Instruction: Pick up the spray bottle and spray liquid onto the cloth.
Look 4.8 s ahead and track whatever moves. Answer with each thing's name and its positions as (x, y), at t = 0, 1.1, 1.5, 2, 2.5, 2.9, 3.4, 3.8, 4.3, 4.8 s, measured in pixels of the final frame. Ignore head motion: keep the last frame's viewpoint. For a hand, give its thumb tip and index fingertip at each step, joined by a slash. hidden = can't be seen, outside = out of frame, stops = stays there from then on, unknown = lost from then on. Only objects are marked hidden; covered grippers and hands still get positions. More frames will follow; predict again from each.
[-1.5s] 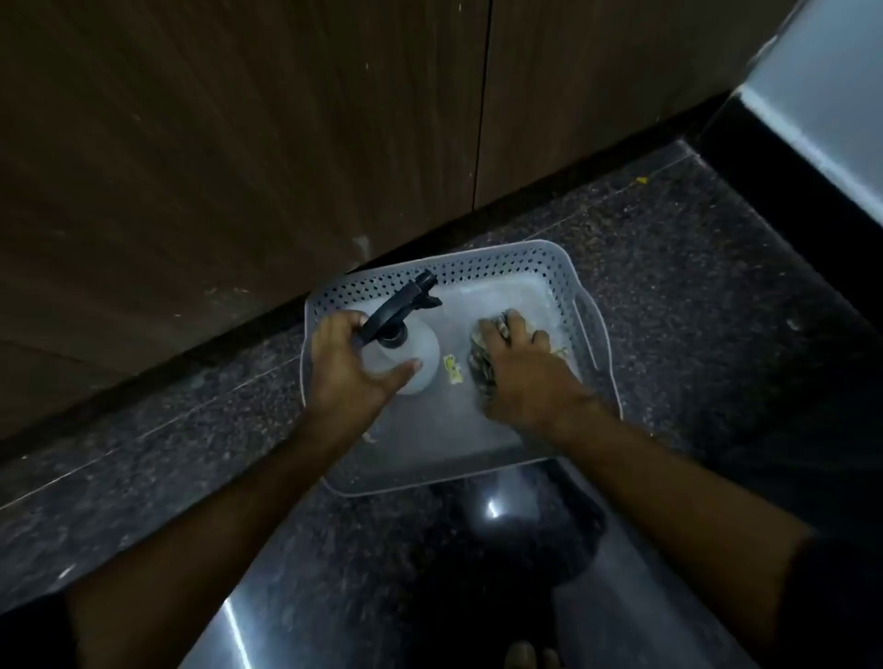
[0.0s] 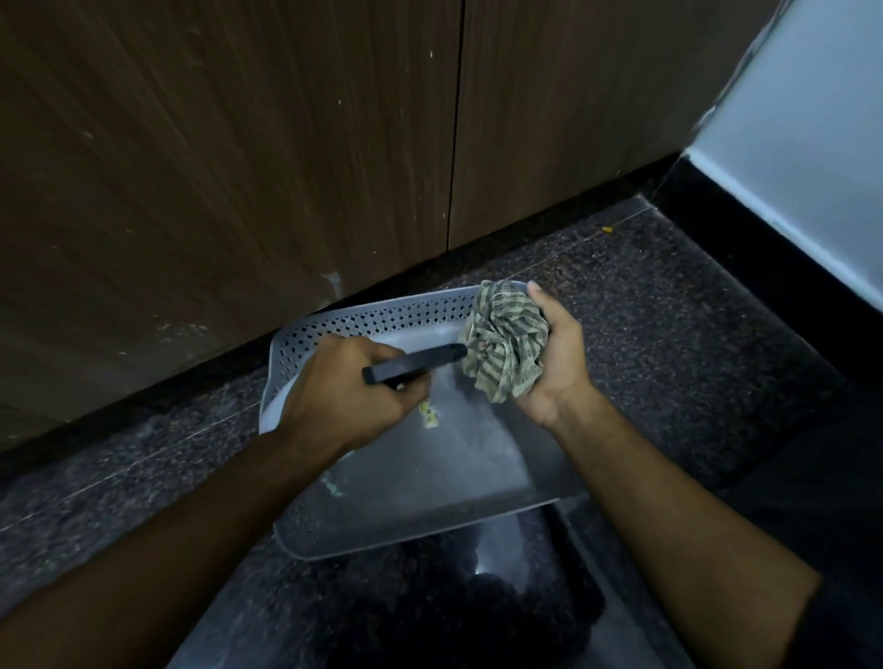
white spray bottle with black trigger: (375, 388) (368, 387) (361, 394) (361, 392) (348, 392) (351, 406) (353, 389) (353, 389) (373, 389) (373, 389)
green checked cloth: (504, 341) (514, 324) (503, 336) (510, 329) (506, 331) (512, 320) (505, 328) (484, 347) (521, 316) outside
left hand: (428, 365)/(399, 398) (416, 370)/(381, 398) (425, 349)/(417, 350) (426, 358)/(411, 375) (396, 346)/(371, 373) (413, 372)/(376, 408) (392, 354)/(396, 340) (361, 426)/(361, 346) (408, 287)/(455, 248) outside
right hand: (522, 285)/(484, 298) (527, 266)/(485, 282) (511, 279)/(472, 297) (522, 271)/(479, 288) (517, 271)/(474, 288) (527, 261)/(484, 276) (521, 267)/(477, 285) (495, 295)/(474, 312) (514, 244)/(503, 267) unknown

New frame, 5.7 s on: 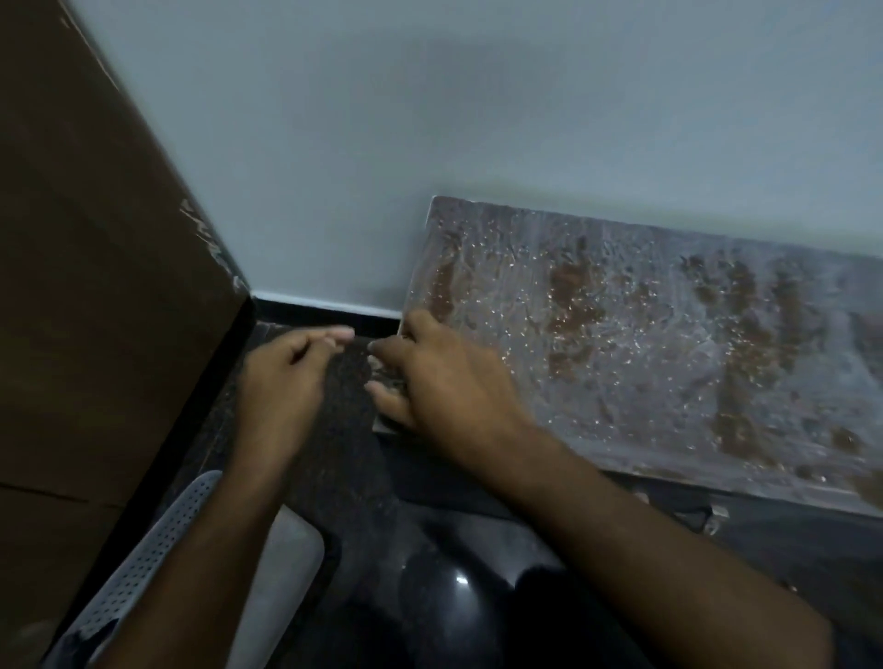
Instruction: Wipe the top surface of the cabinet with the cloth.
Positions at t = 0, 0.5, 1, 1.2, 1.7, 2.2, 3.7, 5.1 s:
green checked cloth: (392, 375) (419, 369) (414, 382) (409, 360) (407, 353) (399, 339) (406, 290) (435, 226)
left hand: (328, 341)/(352, 329) (349, 367)/(364, 359) (357, 344)/(359, 332) (369, 335)/(367, 322) (369, 343)/(379, 343) (350, 334)/(362, 327) (375, 309)/(374, 297) (429, 257)/(423, 259)
right hand: (368, 377)/(375, 345) (380, 367)/(395, 336) (376, 397)/(383, 362) (384, 345)/(392, 316) (399, 377)/(397, 334) (395, 349)/(393, 321) (410, 295)/(406, 268) (437, 229)/(432, 217)

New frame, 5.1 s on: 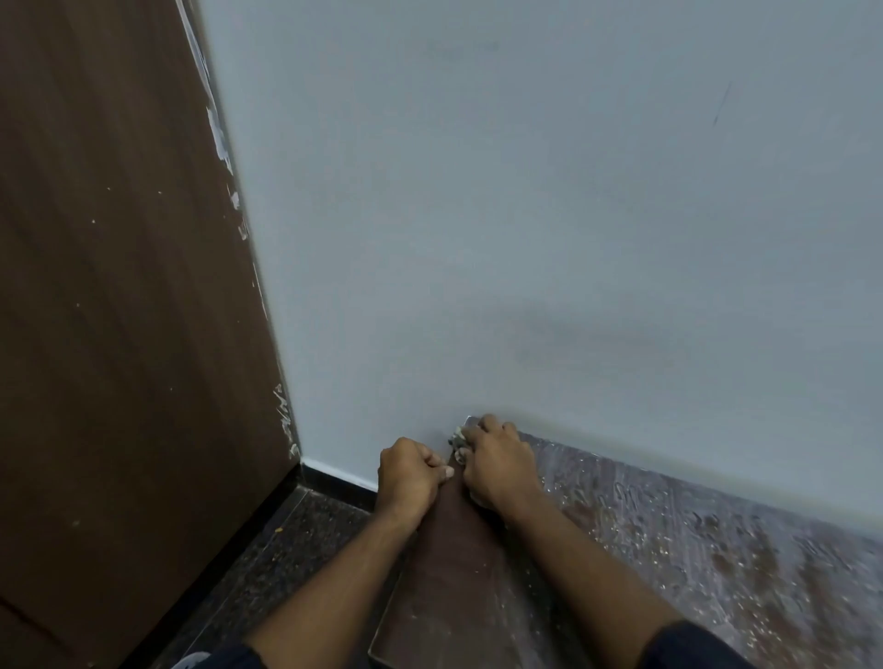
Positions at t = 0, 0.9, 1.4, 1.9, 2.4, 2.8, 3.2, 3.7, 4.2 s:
green checked cloth: (464, 444) (467, 425) (435, 494) (404, 584) (400, 568) (403, 577) (432, 566) (477, 559) (503, 559)
left hand: (453, 473)/(448, 474) (452, 460)/(450, 466) (412, 483)/(409, 504) (409, 519)/(400, 539) (400, 524)/(394, 535) (392, 525)/(392, 532) (425, 529)/(425, 528) (464, 556)/(468, 524) (468, 543)/(475, 534)
right hand: (464, 448)/(462, 435) (471, 428)/(471, 416) (437, 500)/(436, 476) (408, 595)/(402, 549) (405, 578)/(401, 541) (403, 590)/(401, 554) (421, 596)/(426, 546) (483, 564)/(482, 528) (511, 568)/(502, 530)

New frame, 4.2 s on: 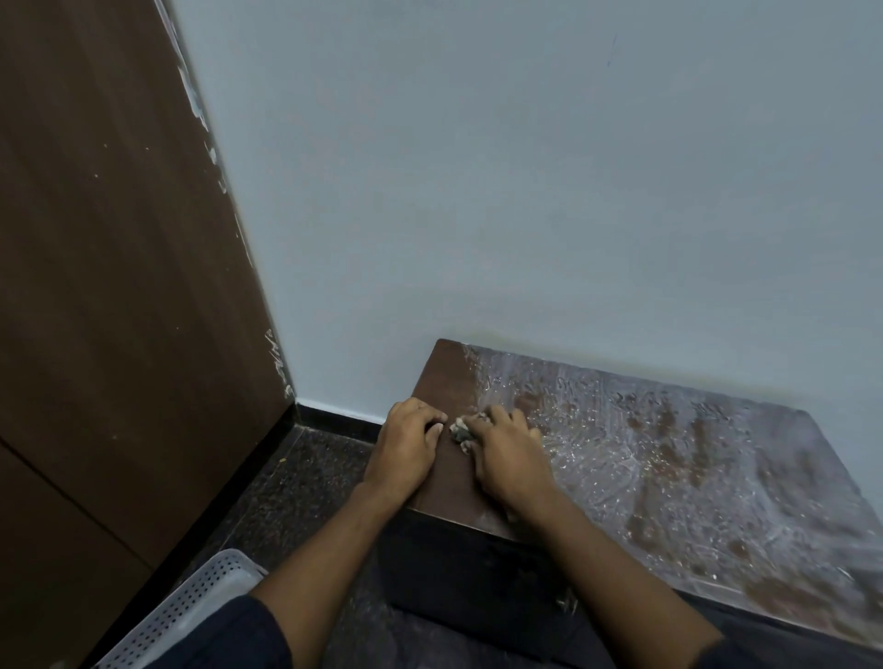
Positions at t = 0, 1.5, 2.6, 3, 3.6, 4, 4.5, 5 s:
green checked cloth: (466, 430) (451, 425) (475, 349) (465, 344) (455, 351) (442, 400) (443, 378) (443, 340)
left hand: (438, 422)/(444, 417) (430, 419)/(438, 416) (459, 372)/(456, 358) (450, 359)/(448, 347) (423, 362)/(428, 351) (413, 382)/(421, 372) (406, 378)/(410, 368) (404, 379)/(411, 370)
right hand: (472, 435)/(465, 412) (456, 432)/(452, 408) (481, 351)/(479, 342) (465, 346)/(467, 337) (464, 357)/(457, 340) (450, 409)/(432, 385) (451, 385)/(437, 362) (452, 343)/(447, 328)

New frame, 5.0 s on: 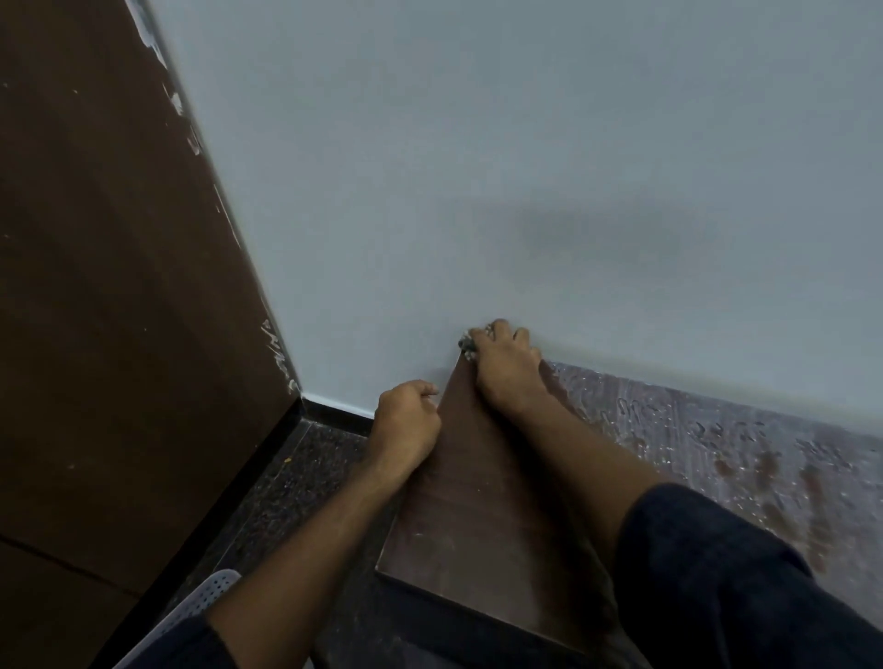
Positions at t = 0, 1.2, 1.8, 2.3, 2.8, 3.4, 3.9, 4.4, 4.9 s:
green checked cloth: (472, 345) (512, 543) (560, 528) (571, 469) (570, 413) (551, 368) (593, 366) (613, 387) (599, 394)
left hand: (424, 398)/(433, 384) (530, 446)/(545, 444) (542, 456)/(554, 454) (560, 452)/(567, 441) (555, 458)/(556, 432) (544, 422)/(540, 397) (550, 410)/(546, 383) (572, 420)/(572, 396) (573, 416)/(575, 390)
right hand: (484, 350)/(477, 329) (515, 553)/(505, 509) (570, 551)/(557, 498) (583, 479)/(571, 443) (586, 424)/(574, 403) (561, 371)/(557, 360) (600, 375)/(600, 369) (619, 397)/(607, 373) (607, 400)/(591, 374)

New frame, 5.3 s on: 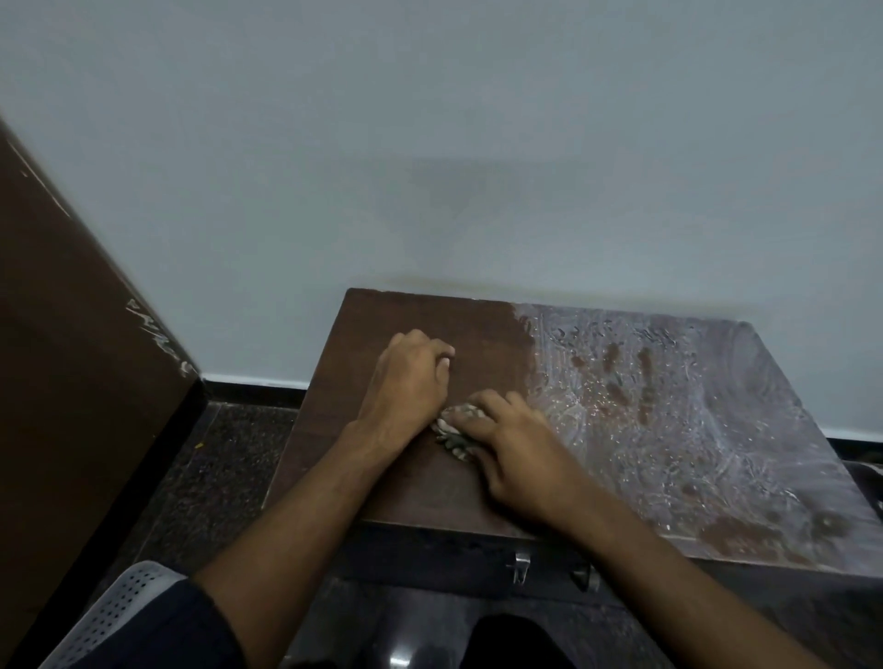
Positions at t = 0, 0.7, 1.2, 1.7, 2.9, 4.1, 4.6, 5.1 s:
green checked cloth: (457, 430) (464, 461) (496, 466) (501, 487) (517, 362) (514, 324) (520, 310) (506, 348)
left hand: (444, 350)/(450, 340) (456, 384)/(460, 376) (479, 416)/(483, 410) (492, 427)/(495, 420) (490, 378)/(492, 362) (492, 325)/(491, 301) (467, 329)/(479, 313) (477, 352)/(486, 340)
right hand: (467, 442)/(442, 411) (469, 467)/(452, 436) (511, 482)/(489, 441) (513, 508)/(491, 459) (528, 371)/(525, 341) (521, 333)/(508, 311) (525, 315)/(515, 297) (513, 356)/(498, 328)

